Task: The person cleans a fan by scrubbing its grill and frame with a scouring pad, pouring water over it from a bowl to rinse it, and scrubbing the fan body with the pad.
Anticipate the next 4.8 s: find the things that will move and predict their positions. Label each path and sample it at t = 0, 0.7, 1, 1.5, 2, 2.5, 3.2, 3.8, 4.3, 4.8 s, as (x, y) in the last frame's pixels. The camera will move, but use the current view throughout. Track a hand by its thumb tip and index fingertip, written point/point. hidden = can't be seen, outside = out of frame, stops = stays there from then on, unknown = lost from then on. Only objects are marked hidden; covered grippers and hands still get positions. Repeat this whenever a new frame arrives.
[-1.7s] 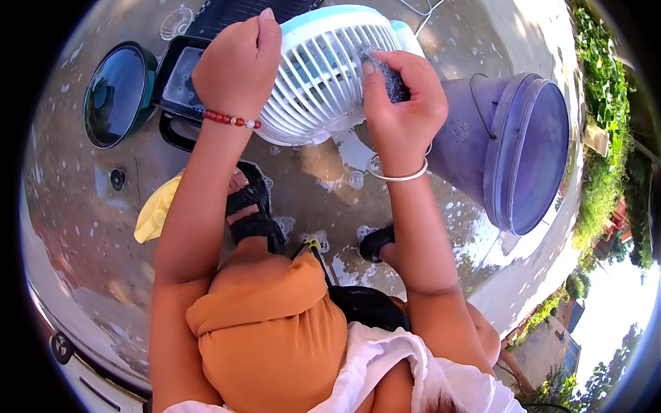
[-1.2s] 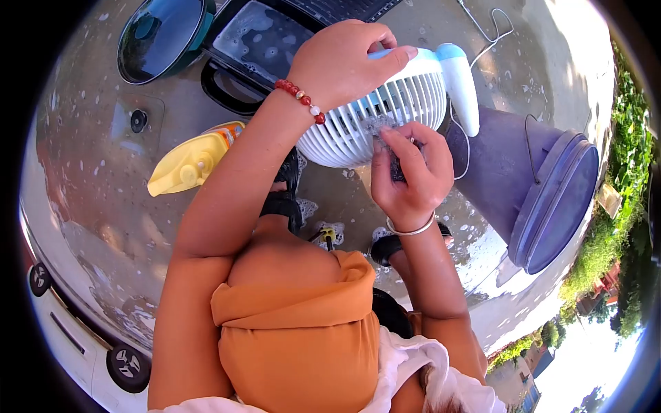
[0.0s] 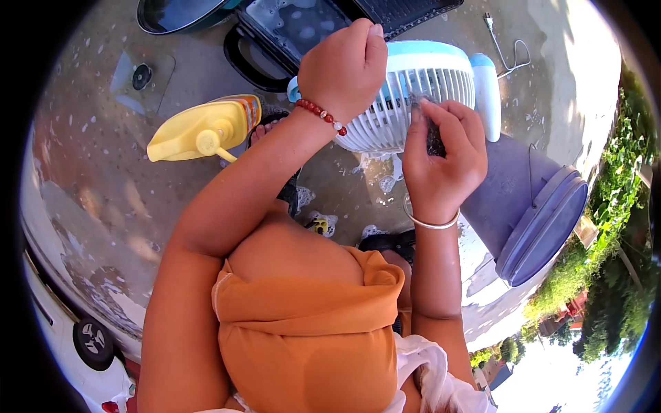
white and blue desk fan: (405, 93) (407, 107) (409, 102) (409, 106) (412, 100) (407, 101) (410, 116) (413, 112) (412, 111) (412, 106)
steel wool scouring pad: (433, 134) (430, 153) (428, 152) (427, 155) (423, 169) (458, 115) (455, 158) (451, 169) (454, 162) (466, 146)
left hand: (379, 30)/(369, 45) (388, 50)/(376, 61) (391, 42)/(379, 55) (391, 43)/(378, 56) (402, 46)/(377, 56) (397, 46)/(381, 57) (401, 57)/(393, 65) (421, 64)/(396, 67) (421, 60)/(398, 65) (421, 52)/(398, 59)
right hand: (424, 110)/(426, 103) (420, 135)/(426, 125) (418, 131)/(422, 121) (418, 138)/(423, 131) (414, 149)/(420, 143) (449, 98)/(454, 89) (443, 142)/(451, 133) (440, 147)/(448, 142) (445, 138)/(451, 134) (454, 126)/(459, 124)

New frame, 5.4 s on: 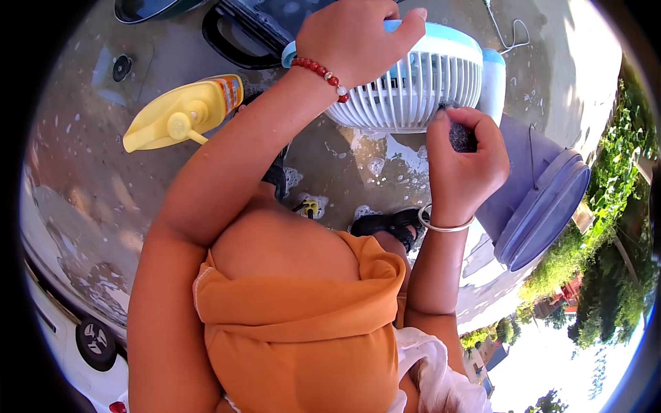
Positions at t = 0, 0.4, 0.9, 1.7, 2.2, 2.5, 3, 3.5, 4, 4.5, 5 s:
white and blue desk fan: (403, 77) (404, 73) (402, 72) (405, 64) (399, 61) (406, 64) (404, 68) (404, 69) (406, 79) (405, 88) (408, 92)
steel wool scouring pad: (461, 135) (468, 117) (472, 86) (442, 151) (455, 78) (452, 125) (453, 134) (460, 134) (464, 122) (461, 124) (458, 136)
left hand: (422, 20)/(385, 32) (410, 7)/(382, 25) (409, 9)/(383, 24) outside/(376, 15) outside/(378, 15) outside/(378, 19) (399, 2)/(377, 23) (400, 5)/(379, 23) (407, 15)/(382, 35) (409, 26)/(390, 38) (411, 33)/(392, 44)
right hand: (446, 117)/(453, 116) (451, 95)/(457, 96) (453, 68)/(458, 67) (429, 128)/(438, 130) (440, 58)/(446, 61) (439, 100)/(445, 104) (437, 110)/(446, 112) (442, 112)/(450, 111) (439, 90)/(451, 94) (442, 101)/(452, 104) (439, 112)/(450, 115)

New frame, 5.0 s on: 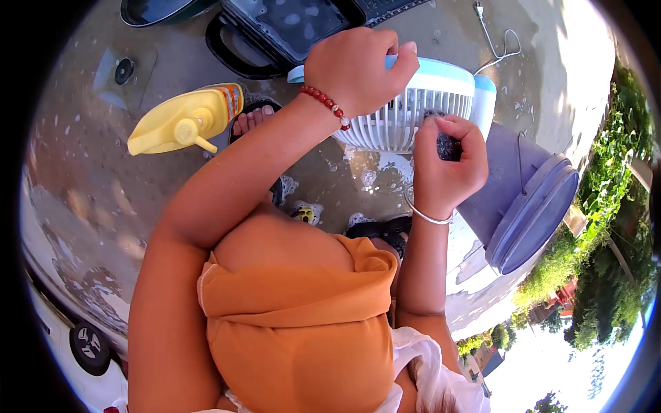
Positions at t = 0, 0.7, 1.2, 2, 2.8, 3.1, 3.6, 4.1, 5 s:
white and blue desk fan: (401, 104) (400, 97) (400, 98) (400, 106) (401, 103) (402, 105) (403, 104) (402, 95) (417, 115)
steel wool scouring pad: (447, 145) (457, 158) (473, 118) (451, 168) (469, 127) (462, 152) (468, 142) (467, 145) (454, 157)
left hand: (405, 49)/(387, 58) (404, 37)/(385, 49) (404, 41)/(385, 53) (407, 52)/(388, 61) (406, 47)/(383, 60) (406, 46)/(384, 60) (404, 43)/(382, 57) (405, 33)/(384, 48) (456, 69)/(438, 49)
right hand: (430, 122)/(440, 125) (442, 134)/(451, 139) (456, 97)/(465, 97) (438, 145)/(446, 147) (456, 105)/(464, 107) (449, 134)/(457, 133) (451, 131)/(458, 131) (452, 119)/(461, 131) (439, 130)/(449, 145)

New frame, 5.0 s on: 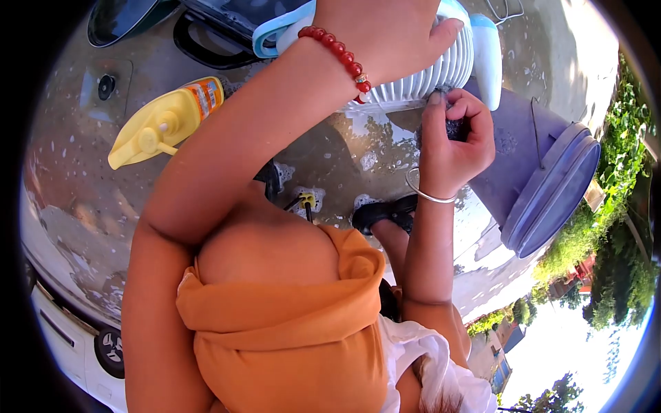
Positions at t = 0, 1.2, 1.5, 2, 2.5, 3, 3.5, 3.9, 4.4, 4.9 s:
white and blue desk fan: (403, 81) (388, 64) (389, 63) stops
steel wool scouring pad: (455, 127) (441, 126) (451, 105) (445, 120) (460, 136) (471, 123) (466, 96) (457, 104) (457, 99) (482, 112)
left hand: (443, 20)/(417, 0) (446, 3)/outside unknown
right hand: (434, 96)/(448, 113) (417, 95)/(430, 112) (428, 78)/(440, 93) (426, 93)/(435, 106) (434, 108)/(446, 127) (442, 90)/(455, 113) (439, 72)/(451, 81) (436, 83)/(442, 79) (435, 77)/(445, 74) (455, 84)/(463, 83)

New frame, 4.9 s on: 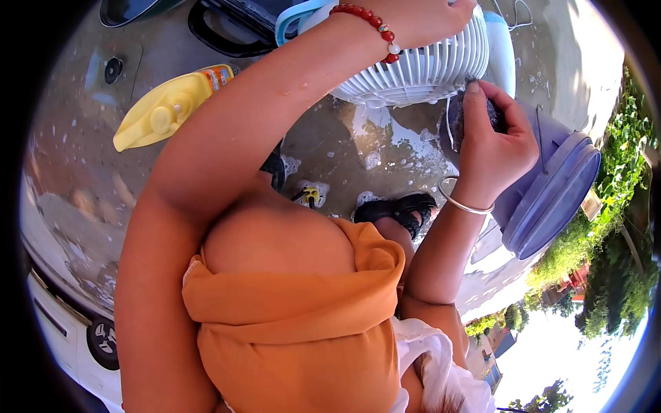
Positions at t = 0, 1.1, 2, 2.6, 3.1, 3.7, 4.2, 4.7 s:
white and blue desk fan: (410, 59) (416, 56) (414, 62) (415, 75) (415, 82) (413, 92) (408, 82) (418, 86)
steel wool scouring pad: (494, 116) (475, 115) (480, 114) (495, 101) (499, 94) (498, 74) (497, 67) (501, 94)
left hand: (466, 4)/outside (463, 2)/outside (463, 9)/outside (461, 15)/(436, 18) (460, 18)/(437, 22) (463, 22)/(437, 29) (464, 19)/(439, 26) (464, 21)/(441, 25)
right hand: (471, 87)/(478, 87) (462, 90)/(469, 89) (465, 94)/(468, 91) (478, 87)/(481, 81) (482, 78)/(482, 74) (479, 61)/(483, 58) (479, 56)/(487, 52) (485, 78)/(487, 75)

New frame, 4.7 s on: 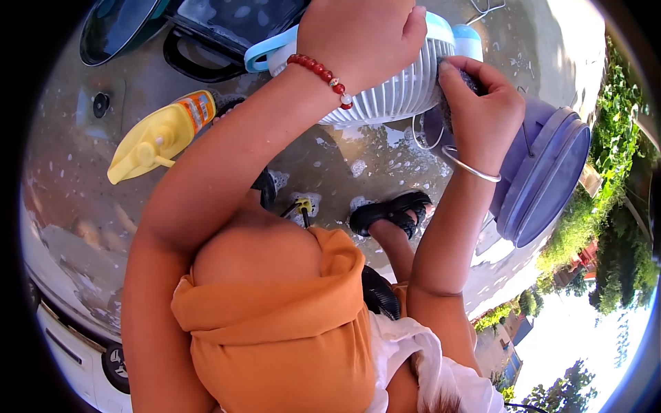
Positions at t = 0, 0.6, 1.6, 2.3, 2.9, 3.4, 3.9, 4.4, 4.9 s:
white and blue desk fan: (380, 88) (380, 98) (373, 85) (376, 76) (375, 72) (376, 82) (374, 69) (373, 84) (377, 88)
steel wool scouring pad: (469, 82) (470, 91) (474, 67) (456, 128) (466, 108) (473, 101) (475, 95) (478, 98) (479, 82)
left hand: (416, 14)/(395, 22) (419, 25)/(395, 32) (429, 41)/(395, 24) (432, 32)/(394, 21) (433, 30)/(393, 20) (436, 34)/(396, 24) (432, 23)/(396, 12) (430, 39)/(395, 25) (432, 41)/(395, 29)
right hand: (448, 68)/(452, 64) (446, 79)/(455, 79) (449, 54)/(459, 63) (431, 99)/(443, 113) (445, 71)/(456, 93) (449, 70)/(461, 90) (451, 71)/(460, 84) (450, 74)/(462, 89) (454, 62)/(463, 78)

